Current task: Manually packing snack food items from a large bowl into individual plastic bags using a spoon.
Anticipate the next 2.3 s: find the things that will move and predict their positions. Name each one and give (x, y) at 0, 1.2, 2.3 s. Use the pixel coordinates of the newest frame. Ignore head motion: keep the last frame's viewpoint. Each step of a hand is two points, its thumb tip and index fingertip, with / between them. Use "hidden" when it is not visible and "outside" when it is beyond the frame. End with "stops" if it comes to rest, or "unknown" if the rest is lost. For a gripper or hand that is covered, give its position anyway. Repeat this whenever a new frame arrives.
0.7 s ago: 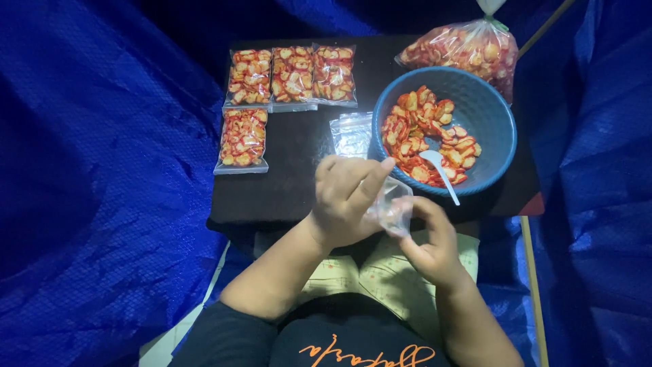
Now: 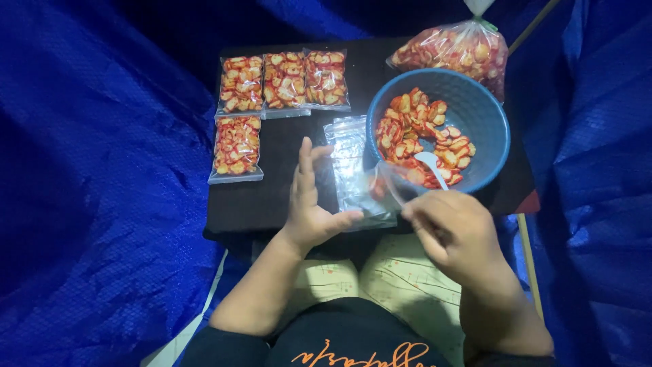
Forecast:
left hand: (366, 217)/(301, 138) (366, 199)/(368, 190) (365, 202)/(368, 192)
right hand: (410, 213)/(405, 212) (428, 197)/(425, 195) (415, 209)/(415, 206)

